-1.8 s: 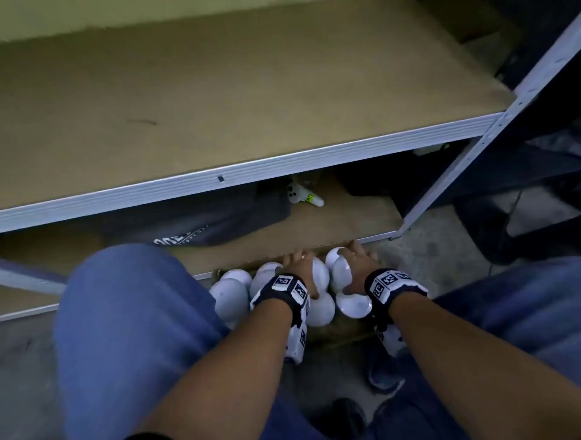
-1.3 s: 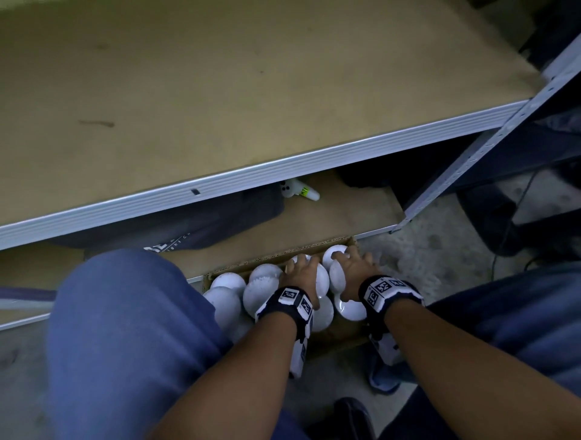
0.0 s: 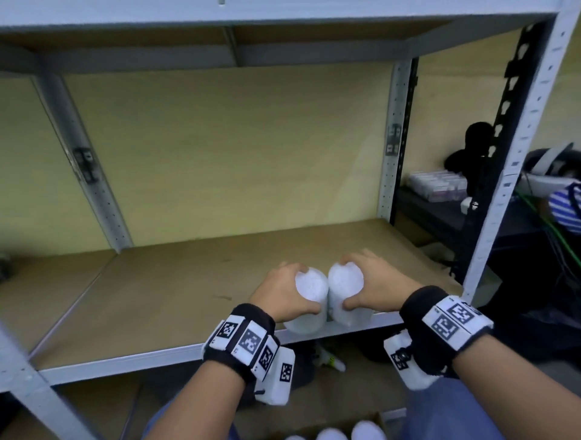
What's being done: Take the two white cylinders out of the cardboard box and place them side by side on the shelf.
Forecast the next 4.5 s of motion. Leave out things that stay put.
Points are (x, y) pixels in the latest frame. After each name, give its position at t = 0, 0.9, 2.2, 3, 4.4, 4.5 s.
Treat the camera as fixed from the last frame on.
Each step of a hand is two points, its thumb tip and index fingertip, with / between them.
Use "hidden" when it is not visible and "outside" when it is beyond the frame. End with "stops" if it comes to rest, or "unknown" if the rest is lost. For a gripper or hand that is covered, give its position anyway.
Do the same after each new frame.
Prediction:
white cylinder: (308, 299) (300, 291) (302, 238) (307, 219) (300, 224) (300, 224)
white cylinder: (348, 293) (334, 287) (326, 238) (324, 218) (329, 221) (329, 221)
left hand: (320, 305)/(309, 268) (308, 292)/(301, 269) (301, 235)/(301, 232) (306, 217)/(305, 215) (265, 332)/(264, 312) (264, 356)/(260, 336)
right hand: (341, 307)/(339, 264) (330, 284)/(329, 266) (330, 237)/(328, 234) (330, 214)/(327, 212) (292, 329)/(291, 311) (284, 350)/(285, 333)

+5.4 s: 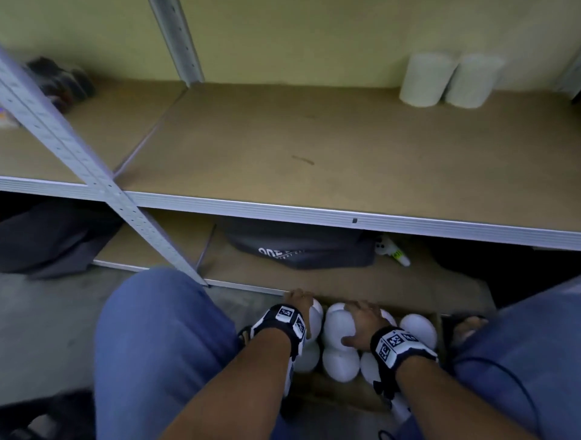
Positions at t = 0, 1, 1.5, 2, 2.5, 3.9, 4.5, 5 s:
white cylinder: (313, 318) (325, 299) (331, 262) (346, 171) (337, 172) (345, 150) (345, 98) (356, 75)
white cylinder: (339, 328) (342, 311) (374, 274) (415, 177) (395, 175) (392, 152) (380, 97) (383, 76)
left hand: (308, 333)/(310, 297) (325, 321)/(323, 293) (337, 288)/(342, 233) (366, 185)/(361, 114) (354, 177)/(343, 135) (342, 143)/(359, 126) (341, 90)/(353, 79) (348, 70)/(362, 59)
right hand: (338, 339)/(345, 303) (342, 336)/(342, 292) (374, 302)/(362, 239) (409, 198)/(406, 121) (386, 184)/(392, 142) (403, 144)/(394, 138) (389, 89)/(384, 84) (392, 67)/(388, 65)

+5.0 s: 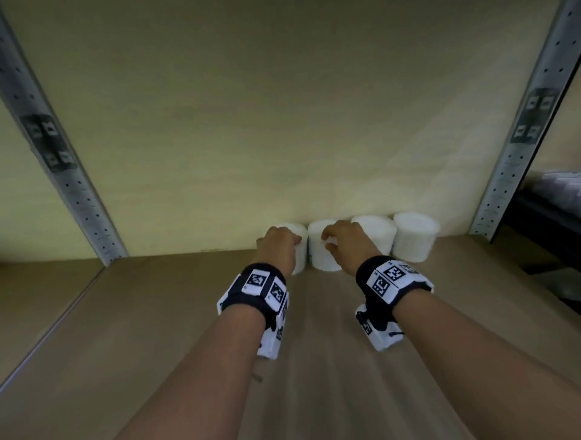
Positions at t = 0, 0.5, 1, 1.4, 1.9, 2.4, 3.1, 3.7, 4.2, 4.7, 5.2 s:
white cylinder: (322, 245) (332, 241) (340, 243) stops
white cylinder: outside outside outside outside outside outside outside outside outside outside (288, 392)
white cylinder: outside outside outside outside outside outside outside outside outside outside (352, 396)
left hand: (286, 249)/(298, 235) (302, 250)/(304, 235) (320, 329)/(310, 292) outside outside outside outside outside outside outside/(357, 372) (315, 412)/(293, 361)
right hand: (330, 242)/(325, 237) (337, 246)/(334, 232) (368, 323)/(358, 292) outside outside outside outside outside outside outside/(428, 377) (335, 409)/(340, 349)

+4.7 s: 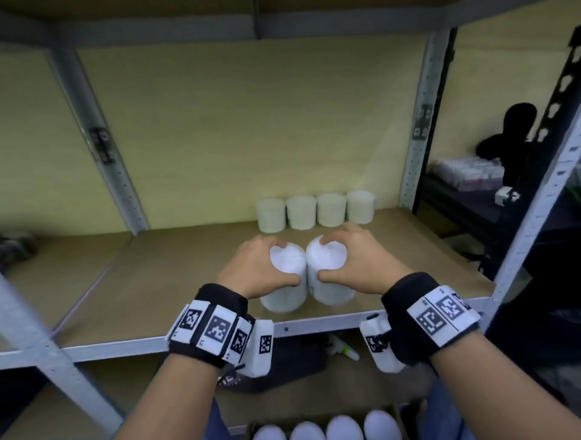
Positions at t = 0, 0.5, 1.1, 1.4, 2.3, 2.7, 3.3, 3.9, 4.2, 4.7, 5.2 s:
white cylinder: (285, 277) (262, 280) (259, 279) (245, 279) (214, 238) (217, 225) stops
white cylinder: (329, 270) (296, 276) (296, 275) (282, 274) (241, 234) (239, 222) (244, 219) stops
left hand: (300, 278)/(289, 244) (274, 278)/(263, 260) (257, 283)/(260, 275) (243, 278)/(248, 275) (205, 231)/(212, 229) (202, 220)/(213, 215) (231, 249)/(228, 240) (252, 319)/(244, 297) (273, 348)/(261, 320) (294, 416)/(289, 389) outside
right hand: (317, 276)/(319, 242) (284, 276)/(290, 255) (297, 275)/(293, 270) (281, 273)/(275, 268) (238, 229)/(236, 227) (236, 216)/(235, 215) (249, 248)/(251, 233) (282, 326)/(280, 299) (287, 355)/(287, 324) (323, 415)/(319, 385) outside/(308, 431)

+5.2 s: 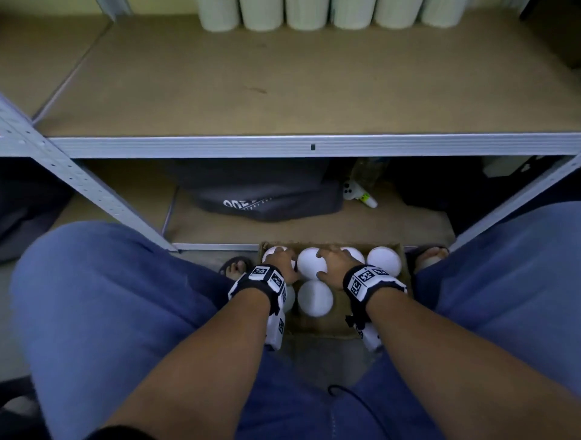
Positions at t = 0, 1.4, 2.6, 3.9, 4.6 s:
white cylinder: (288, 297) (295, 279) (295, 121) (323, 74) (409, 35)
white cylinder: (315, 298) (313, 279) (361, 106) (375, 82) (447, 44)
left hand: (302, 275)/(295, 266) (302, 293)/(294, 260) (321, 110)/(302, 74) (330, 63)/(336, 49) (413, 10)/outside
right hand: (318, 272)/(319, 252) (309, 295)/(309, 264) (339, 102)/(349, 61) (394, 67)/(384, 53) (469, 17)/(468, 13)

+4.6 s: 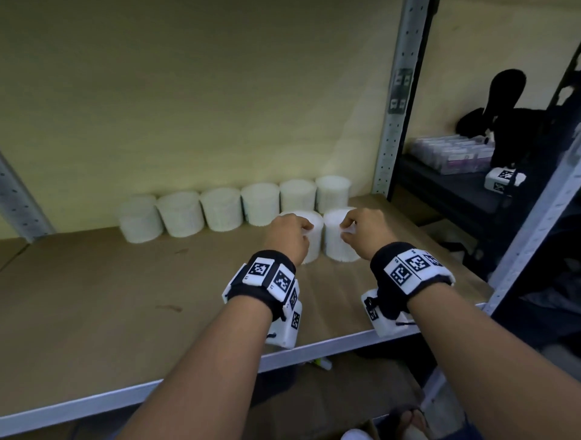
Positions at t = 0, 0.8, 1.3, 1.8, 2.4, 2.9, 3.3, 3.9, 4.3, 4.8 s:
white cylinder: (308, 235) (314, 216) (309, 221) stops
white cylinder: (340, 235) (344, 211) (348, 216) stops
white cylinder: outside outside outside outside outside outside outside outside (310, 438) (285, 407)
white cylinder: (356, 435) (356, 435) (356, 435) (356, 435) (356, 435) outside outside outside (347, 430) (345, 380)
left hand: (301, 232)/(311, 221) (315, 220)/(317, 203) (311, 269)/(312, 248) (307, 388)/(304, 362) outside/(323, 426) outside/(323, 436) outside outside outside/(305, 412) outside/(286, 389)
right hand: (345, 231)/(344, 226) (344, 218)/(346, 202) (343, 277)/(339, 254) (341, 381)/(338, 357) outside/(359, 417) outside/(355, 431) outside/(353, 432) outside/(350, 429) outside/(341, 407) outside/(330, 371)

